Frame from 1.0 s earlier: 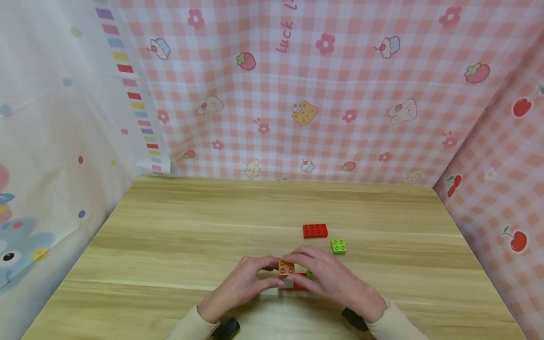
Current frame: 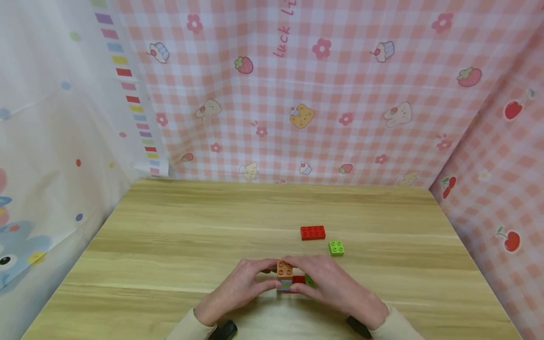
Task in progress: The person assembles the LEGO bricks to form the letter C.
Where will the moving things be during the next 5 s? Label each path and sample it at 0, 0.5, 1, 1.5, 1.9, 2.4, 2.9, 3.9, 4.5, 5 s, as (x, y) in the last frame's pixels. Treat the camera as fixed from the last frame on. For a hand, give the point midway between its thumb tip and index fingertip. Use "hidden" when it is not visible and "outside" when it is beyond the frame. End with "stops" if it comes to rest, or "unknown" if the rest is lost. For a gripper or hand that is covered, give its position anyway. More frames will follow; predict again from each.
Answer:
right hand: (284, 268) (305, 263) (316, 252) (320, 245) (319, 239) (314, 232) (308, 229) (304, 230) stops

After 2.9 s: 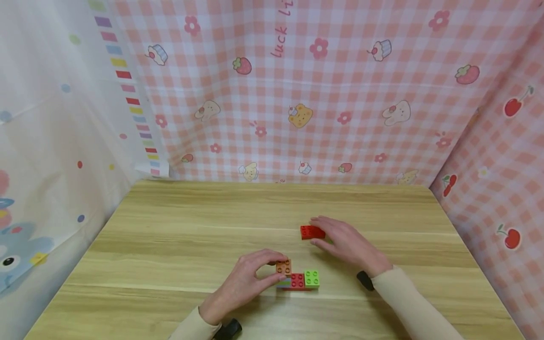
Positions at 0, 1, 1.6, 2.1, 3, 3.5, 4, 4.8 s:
long red brick: (312, 232) (311, 233) (313, 233) (313, 237) (310, 247) (306, 252) (303, 257) (301, 263)
right hand: (307, 229) (303, 229) (304, 229) (303, 232) (299, 242) (294, 247) (292, 252) (289, 259)

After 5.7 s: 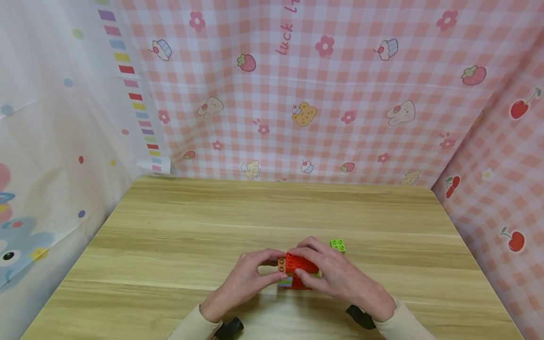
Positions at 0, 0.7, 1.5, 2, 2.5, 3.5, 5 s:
right hand: (289, 259) (289, 261) (290, 262) (294, 256) (318, 245) (330, 241) (331, 246)

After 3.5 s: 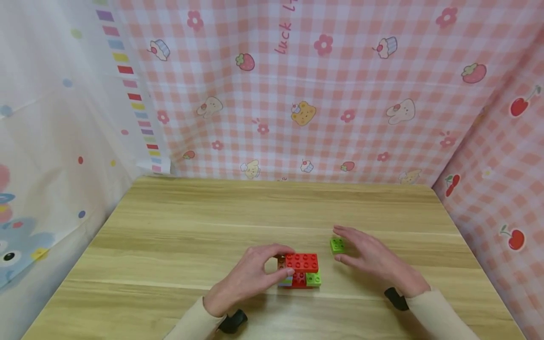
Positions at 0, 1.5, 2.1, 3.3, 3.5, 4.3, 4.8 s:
lime green square brick: (337, 245) (336, 247) (331, 255) (320, 268) (320, 267) stops
right hand: (330, 240) (331, 245) (326, 252) (311, 265) (310, 264) (310, 263) (307, 256)

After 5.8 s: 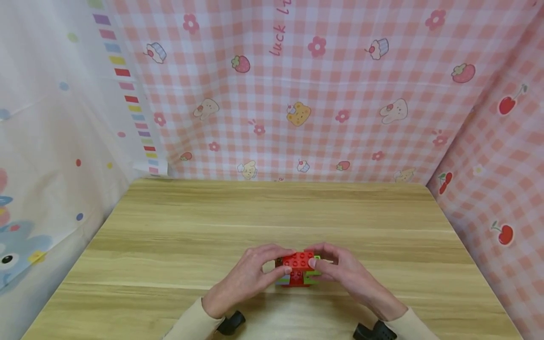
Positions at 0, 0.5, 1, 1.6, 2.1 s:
long red brick: (298, 261) (298, 261) (297, 252) (293, 244) (291, 243)
lime green square brick: (317, 261) (317, 263) (313, 259) (307, 254) (305, 252)
left hand: (292, 258) (289, 256) (281, 251) (278, 244) (277, 242)

